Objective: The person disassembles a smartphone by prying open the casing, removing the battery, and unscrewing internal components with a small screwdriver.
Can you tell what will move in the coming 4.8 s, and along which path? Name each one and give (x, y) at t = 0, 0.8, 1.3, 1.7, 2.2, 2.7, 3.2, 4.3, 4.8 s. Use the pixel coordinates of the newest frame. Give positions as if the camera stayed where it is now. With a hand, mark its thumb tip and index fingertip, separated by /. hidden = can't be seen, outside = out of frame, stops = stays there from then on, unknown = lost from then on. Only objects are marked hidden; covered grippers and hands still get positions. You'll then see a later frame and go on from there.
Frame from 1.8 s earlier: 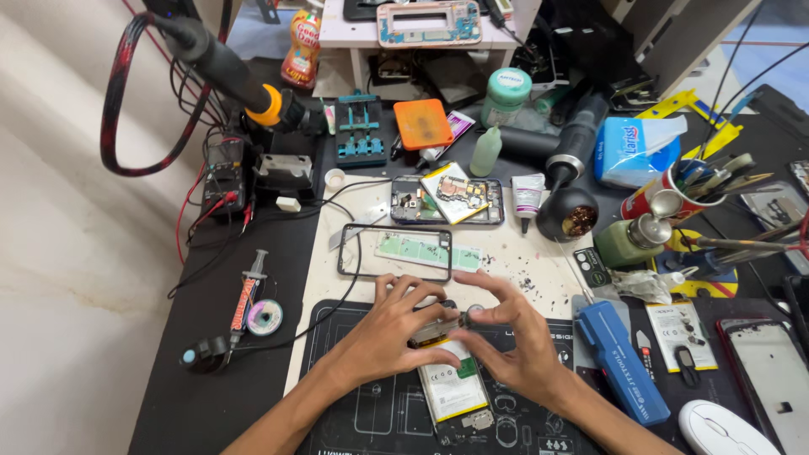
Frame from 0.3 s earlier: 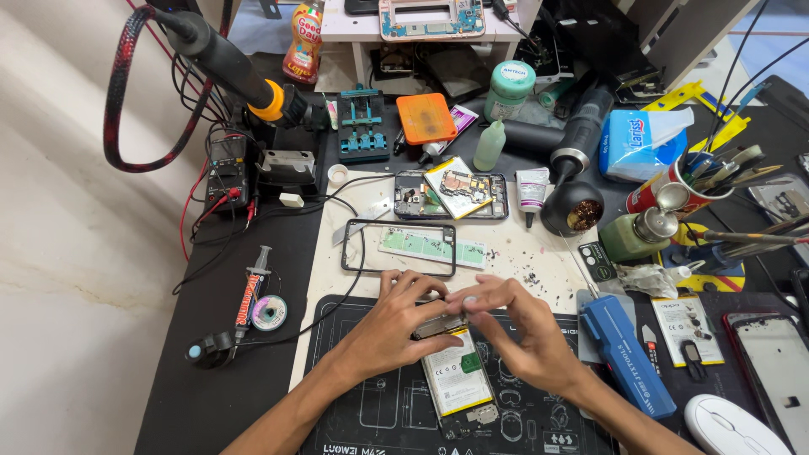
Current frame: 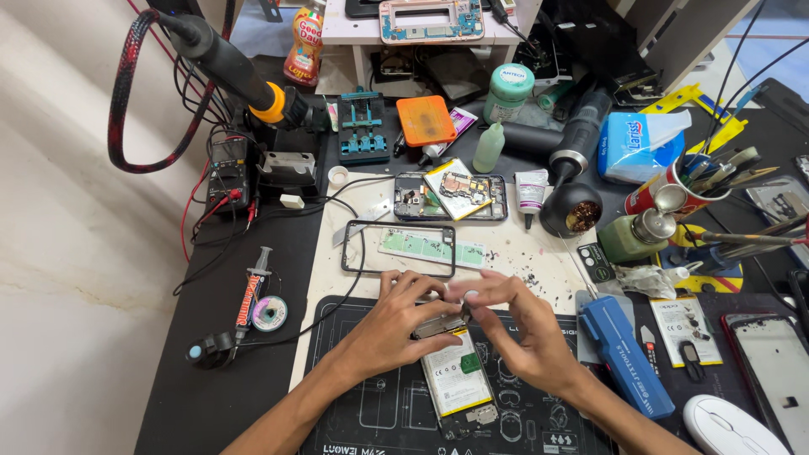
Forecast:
small black screwdriver: (466, 307) (474, 281) (509, 259) (481, 276) (433, 324) (424, 329) (425, 325) (414, 325) (422, 310)
left hand: (455, 349)/(456, 314) (451, 338)/(451, 304) (404, 265)/(405, 258) (399, 254)/(398, 244) (412, 356)/(419, 324) (414, 352)/(414, 325) (414, 356)/(415, 314) (415, 358)/(409, 332) (416, 352)/(411, 334)
right hand: (471, 321)/(474, 305) (492, 279)/(498, 259) (531, 252)/(551, 231) (500, 275)/(510, 254) (446, 335)/(447, 314) (429, 338)/(434, 322) (428, 348)/(435, 325) (416, 345)/(415, 318) (439, 311)/(436, 291)

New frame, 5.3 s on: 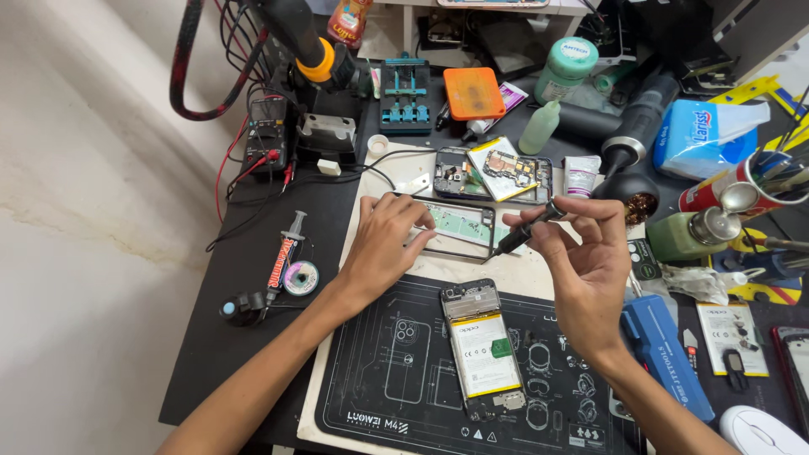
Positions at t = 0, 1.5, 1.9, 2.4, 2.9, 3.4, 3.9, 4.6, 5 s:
small black screwdriver: (521, 233) hidden hidden hidden hidden hidden hidden (568, 285) (568, 285)
silver and black motherboard cover plate: (470, 300) (465, 297) (469, 297) (468, 295) (483, 284) (473, 281) (421, 277) (295, 226) (322, 229)
left hand: (436, 235)/(428, 231) (471, 323)/(465, 274) (471, 322)/(465, 277) (470, 324)/(456, 256) (472, 324)/(463, 274) (467, 308)/(464, 280) (440, 281)/(438, 271) (262, 235)/(261, 211) (297, 259)/(300, 245)
right hand: (540, 229)/(559, 204) (523, 321)/(483, 287) (507, 331)/(487, 304) (510, 333)/(495, 311) (528, 313)/(507, 291) (515, 309)/(491, 269) (542, 285)/(536, 248) (327, 246)/(303, 230) (370, 248)/(355, 229)

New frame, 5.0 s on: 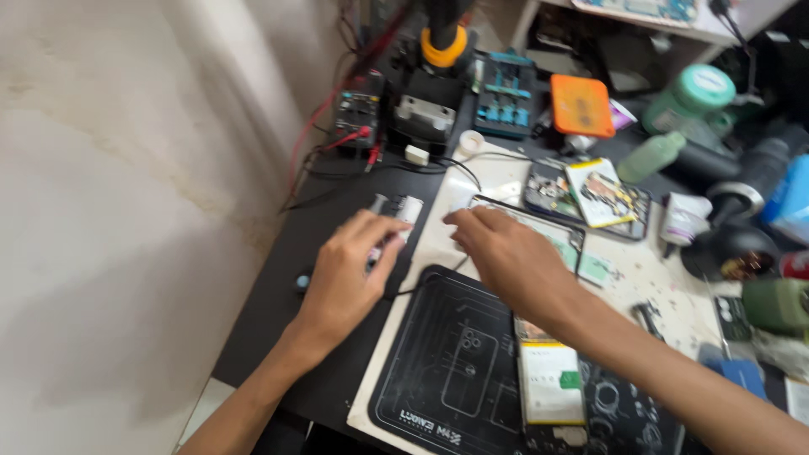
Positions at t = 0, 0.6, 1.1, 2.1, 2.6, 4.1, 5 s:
opened smartphone chassis: (550, 378) (545, 366) (574, 325) (538, 358) (538, 359) (530, 331) (543, 326)
white and yellow phone battery with green tab: (550, 383) (538, 372) (576, 341) (532, 371) (533, 374) (534, 341) (549, 338)
phone motherboard with copper shielding: (533, 330) (543, 321) (560, 283) (538, 312) (538, 313) (509, 280) (516, 312)
left hand: (399, 241)/(404, 227) (567, 292)/(580, 276) (586, 326)/(590, 302) (571, 357)/(586, 346) (570, 360)/(578, 354) (556, 324)/(569, 293) (568, 338)/(577, 285)
right hand: (468, 246)/(456, 222) (521, 397)/(581, 311) (558, 371)/(621, 300) (591, 347)/(596, 326) (587, 350)/(591, 329) (603, 334)/(607, 316) (579, 355)/(583, 320)

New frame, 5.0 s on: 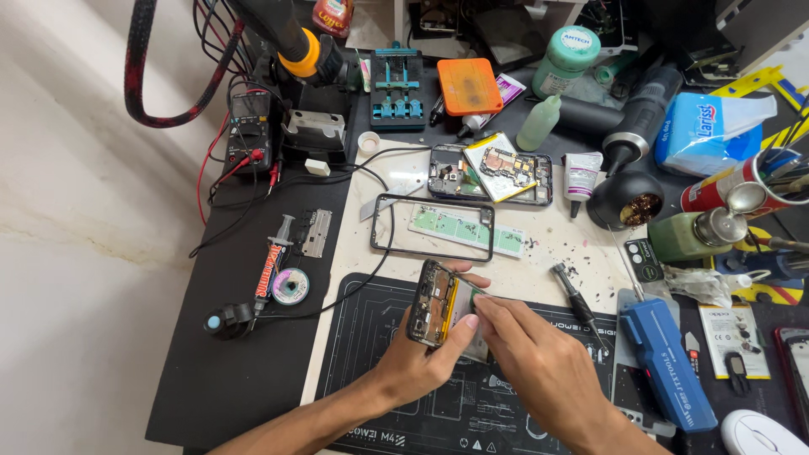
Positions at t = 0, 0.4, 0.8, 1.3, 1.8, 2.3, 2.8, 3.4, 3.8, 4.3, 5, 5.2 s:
opened smartphone chassis: (451, 313) (446, 314) (441, 310) (435, 316) (425, 304) (429, 309) (406, 329) (301, 307) (299, 305) (262, 293) (249, 296) (265, 297)
white and yellow phone battery with green tab: (464, 322) (464, 326) (459, 322) (455, 333) (442, 321) (443, 335) (433, 353) (320, 329) (315, 315) (358, 221) (306, 224) (306, 224)
phone motherboard with copper shielding: (431, 305) (421, 304) (415, 296) (417, 299) (407, 273) (420, 269) (398, 284) (276, 271) (275, 265) (215, 260) (205, 255) (224, 255)
left hand: (470, 321)/(470, 266) (463, 323)/(467, 281) (455, 308)/(460, 278) (452, 311)/(464, 291) (430, 279)/(455, 279) (383, 275)/(454, 286) (353, 281)/(430, 299) (226, 277)/(307, 270) (221, 277)/(301, 261) (154, 275)/(260, 247) (139, 262)/(263, 235) (161, 258)/(284, 241)
right hand: (487, 334)/(482, 299) (482, 312)/(496, 290) (479, 308)/(483, 289) (483, 312)/(485, 302) (456, 325)/(472, 303) (457, 337)/(460, 341) (440, 353)/(457, 357) (331, 331)/(349, 324) (325, 313)/(332, 301) (360, 211)/(368, 217) (315, 232)/(324, 213) (330, 240)/(325, 217)

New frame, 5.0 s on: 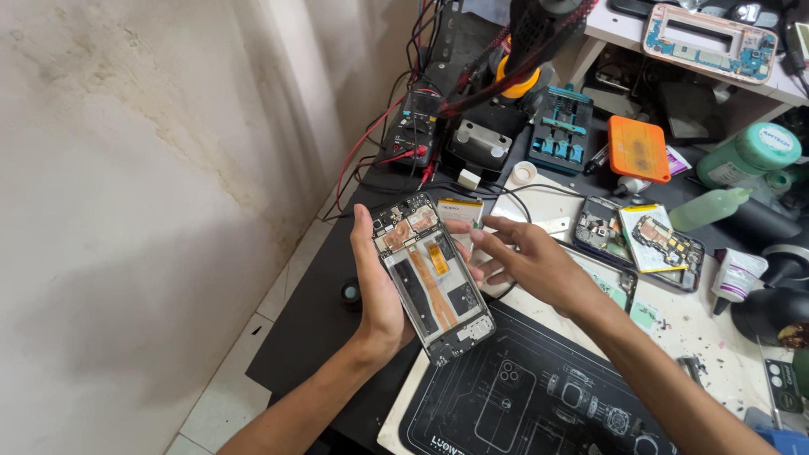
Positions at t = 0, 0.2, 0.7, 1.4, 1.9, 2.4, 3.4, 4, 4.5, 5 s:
opened smartphone chassis: (430, 278) (440, 285) (527, 349) (520, 307) (529, 341) (534, 365) (528, 382) (527, 383) (516, 370) (501, 344)
phone motherboard with copper shielding: (406, 226) (419, 232) (522, 292) (525, 253) (534, 287) (544, 308) (552, 328) (542, 322) (554, 317) (548, 288)
left hand: (352, 210)/(462, 228) (370, 214)/(471, 240) (491, 271)/(551, 289) (487, 260)/(511, 265) (512, 294)/(533, 312) (530, 350)/(543, 323) (528, 370)/(545, 343) (525, 361)/(547, 332) (517, 344)/(538, 325) (514, 316)/(517, 254)
right hand: (479, 239)/(479, 223) (513, 256)/(500, 230) (538, 343)/(532, 334) (552, 308)/(531, 304) (566, 349)/(545, 330) (575, 351)/(580, 324) (578, 368)/(587, 306) (564, 365)/(574, 303) (569, 355)/(579, 297) (552, 324)/(559, 295)

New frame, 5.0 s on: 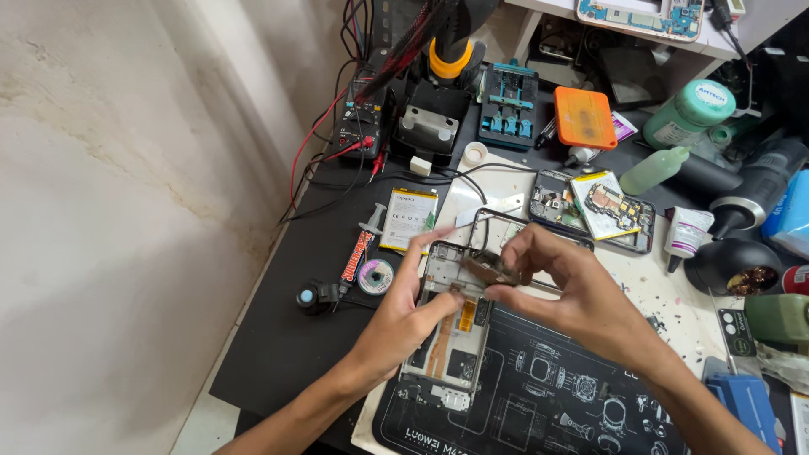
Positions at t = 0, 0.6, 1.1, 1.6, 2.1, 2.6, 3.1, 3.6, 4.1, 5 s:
opened smartphone chassis: (449, 329) (458, 326) (451, 317) (456, 319) (457, 322) (455, 322) (452, 323) (454, 367) (475, 358) (586, 433)
small black screwdriver: (684, 354) (684, 354) (684, 354) (684, 354) (684, 354) (684, 354) (684, 354) hidden hidden (735, 333)
phone motherboard with copper shielding: (488, 267) (466, 269) (451, 265) (461, 279) (459, 275) (464, 274) (460, 270) (439, 210) (414, 207) (414, 207)
left hand: (457, 299)/(456, 237) (471, 292)/(481, 283) (451, 281)/(469, 274) (465, 295)/(476, 286) (464, 289)/(475, 291) (464, 290)/(475, 285) (465, 286)/(476, 274) (488, 315)/(500, 310) (480, 337)/(484, 276) (582, 416)/(609, 420)
right hand: (494, 302)/(500, 272) (517, 269)/(495, 259) (502, 298)/(493, 287) (492, 298)/(493, 296) (497, 293)/(499, 289) (500, 291)/(502, 296) (509, 292)/(515, 274) (448, 211)/(448, 201) (489, 207)/(488, 193) (714, 346)/(730, 333)

